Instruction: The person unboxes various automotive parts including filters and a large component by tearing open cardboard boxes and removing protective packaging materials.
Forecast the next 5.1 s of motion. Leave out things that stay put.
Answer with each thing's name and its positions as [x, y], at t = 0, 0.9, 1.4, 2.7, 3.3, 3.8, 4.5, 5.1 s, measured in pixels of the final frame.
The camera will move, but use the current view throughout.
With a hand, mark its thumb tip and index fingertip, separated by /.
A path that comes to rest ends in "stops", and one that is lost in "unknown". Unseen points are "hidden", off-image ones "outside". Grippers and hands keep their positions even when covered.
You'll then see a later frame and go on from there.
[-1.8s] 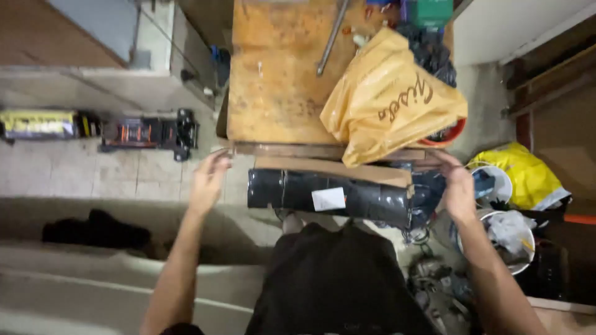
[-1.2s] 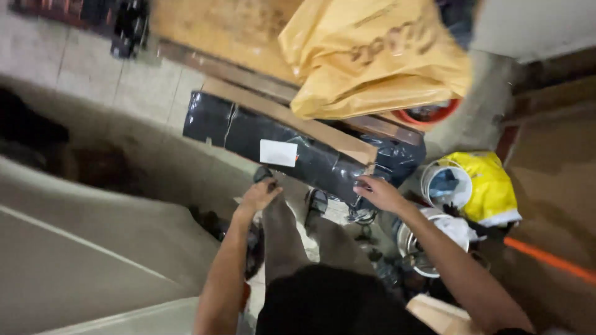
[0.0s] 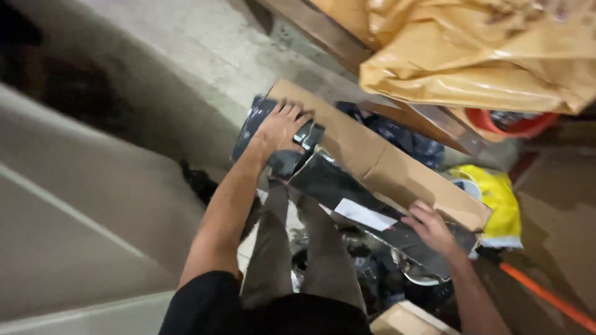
black and orange Hamilton box lid: [349, 195] [402, 321] hidden hidden hidden outside outside outside
brown cardboard box tray: [377, 163] [420, 227] outside outside outside [442, 230] [411, 188] [467, 260]
white styrofoam packing: hidden hidden hidden hidden hidden [375, 237] [392, 196] [417, 243]
left hand: [303, 157]/[313, 114] [361, 200]/[345, 194] [407, 282]/[387, 275] [352, 162]/[327, 168] [361, 214]/[357, 213] [370, 206]/[389, 196] [401, 141]/[414, 140] [414, 219]/[428, 210]
right hand: [404, 219]/[408, 220] [348, 218]/[357, 195] [387, 189]/[383, 188] [379, 277]/[401, 272] [370, 323]/[369, 320] [380, 333]/[380, 331] outside outside

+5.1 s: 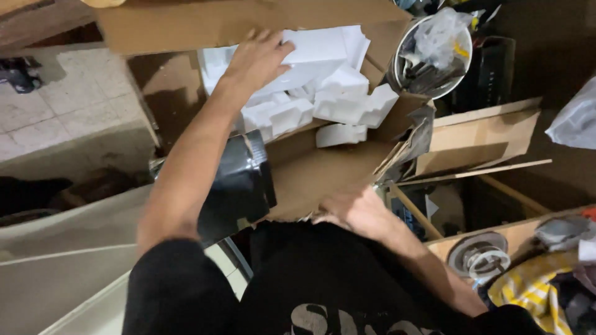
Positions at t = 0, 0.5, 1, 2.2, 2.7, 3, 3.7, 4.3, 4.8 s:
black and orange Hamilton box lid: [298, 177] [308, 181] [261, 194] [330, 180] [306, 142] [313, 132] [302, 126] [297, 126] [304, 126]
brown cardboard box tray: [261, 70] [272, 87] [230, 87] [177, 93] [115, 108] [107, 108] [116, 107] stops
white styrofoam packing: [293, 84] [304, 92] [258, 92] [214, 99] [148, 90] [137, 85] [159, 79] stops
left hand: [286, 67]/[286, 49] [241, 162]/[213, 162] [274, 156]/[259, 164] [92, 150]/[47, 116] [60, 140]/[50, 138] [99, 150]/[65, 137] [307, 174]/[293, 165] [380, 158]/[353, 149] [372, 157]/[356, 151]
right hand: [315, 224]/[320, 205] [324, 174]/[327, 167] [291, 133]/[296, 111] [383, 95]/[375, 119] [356, 87]/[352, 107] [358, 85]/[360, 88] [386, 100]/[374, 105] [361, 97]/[355, 115] [362, 142]/[363, 141]

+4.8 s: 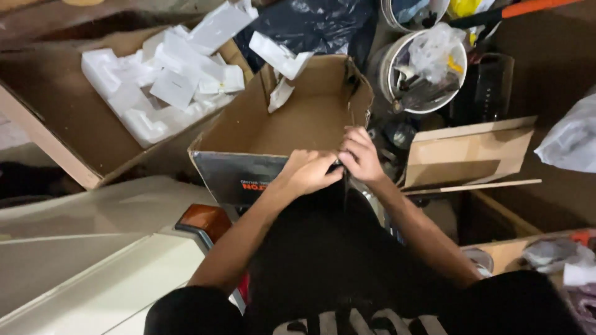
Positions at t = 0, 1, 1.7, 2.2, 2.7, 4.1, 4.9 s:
black and orange Hamilton box lid: [284, 135] [243, 137] [252, 122] [286, 136] [236, 132] [204, 119] [196, 133]
left hand: [346, 169]/[333, 162] [271, 119]/[270, 120] [201, 44]/[191, 48] [128, 35]/[116, 50] [20, 43]/[18, 59] [226, 121]/[223, 118] [170, 142]/[133, 149]
right hand: [337, 154]/[341, 153] [289, 143]/[285, 121] [284, 139]/[287, 143] [319, 204]/[316, 202] [346, 131]/[332, 135] [222, 156]/[232, 150] [253, 165]/[243, 149]

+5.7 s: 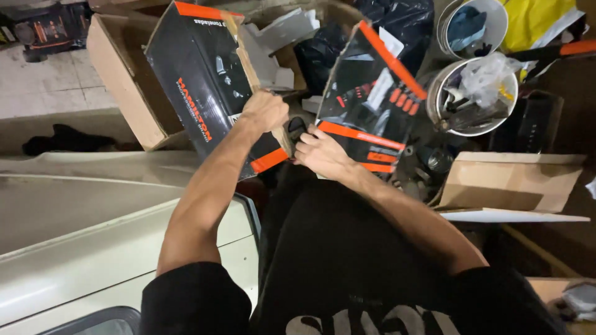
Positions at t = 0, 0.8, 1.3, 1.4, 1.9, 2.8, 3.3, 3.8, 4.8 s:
black and orange Hamilton box lid: [289, 102] [289, 104] [307, 109] [309, 113] [155, 45] [269, 91] [282, 98] [340, 150] [374, 155]
torn black and orange box half with barcode: hidden hidden hidden hidden [395, 141] [344, 45] stops
left hand: [282, 116]/[275, 117] [244, 37]/[226, 53] [225, 22]/[211, 48] [223, 23]/[213, 49] outside/[188, 13] [294, 54]/[275, 79] [358, 100]/[338, 114] [339, 131]/[319, 140] [358, 178]/[356, 173]
right hand: [292, 162]/[301, 156] [330, 175]/[343, 176] [357, 186]/[368, 187] [360, 190]/[371, 191] [404, 199]/[412, 199] [345, 104]/[368, 59] [341, 142]/[360, 134] [358, 144]/[358, 136] [399, 106]/[405, 118]

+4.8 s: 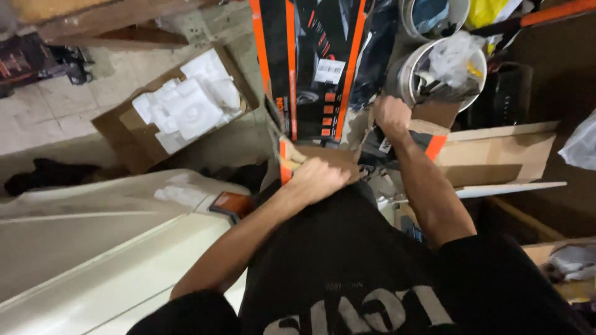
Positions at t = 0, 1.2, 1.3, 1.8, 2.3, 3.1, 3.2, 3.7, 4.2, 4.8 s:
black and orange Hamilton box lid: [359, 154] [342, 131] [346, 117] [411, 102] [402, 85] [374, 132] [364, 134] [350, 158] [371, 149] [576, 166]
left hand: [345, 181]/[343, 176] [345, 119]/[334, 109] [353, 128]/[346, 121] [360, 81]/[354, 73] [408, 150]/[395, 141] [345, 79]/[327, 91] [345, 83]/[338, 86] [339, 105]/[328, 123] [324, 119]/[319, 120] [234, 83]/[224, 98]
right hand: [377, 100]/[385, 111] [356, 122]/[364, 98] [355, 135]/[366, 124] [445, 97]/[439, 104] [451, 95]/[436, 103] [375, 126]/[383, 98] [366, 129]/[372, 116] [333, 136]/[345, 132] [340, 166]/[348, 167] outside

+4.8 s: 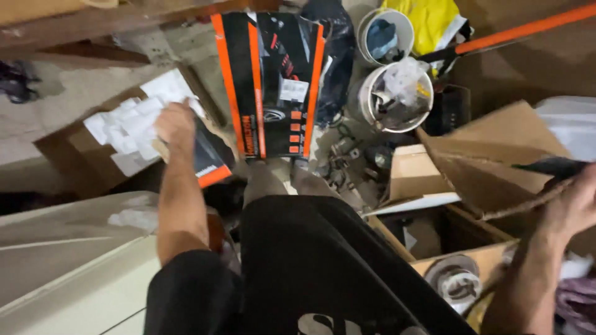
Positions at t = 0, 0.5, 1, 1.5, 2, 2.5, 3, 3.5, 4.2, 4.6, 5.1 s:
black and orange Hamilton box lid: [498, 163] [379, 117] [318, 144] [308, 145] [327, 125] [340, 134] [384, 163] [392, 145] [374, 172] [380, 144] [344, 158]
left hand: [189, 95]/[178, 110] [222, 75]/[216, 106] [235, 71]/[231, 107] [306, 110]/[294, 118] [272, 92]/[265, 107] [241, 85]/[241, 97] [187, 77]/[183, 78] [236, 99]/[233, 114] [330, 99]/[325, 104] [352, 138]/[344, 115] [369, 144]/[345, 136]
right hand: [589, 158]/[570, 170] [412, 68]/[412, 68] [300, 146]/[304, 108] [297, 128]/[309, 118] [305, 137]/[311, 124] [322, 151]/[317, 147] [351, 182]/[358, 183] [420, 132]/[420, 138] [415, 134]/[418, 133] [431, 116]/[427, 121] [394, 114]/[390, 109]

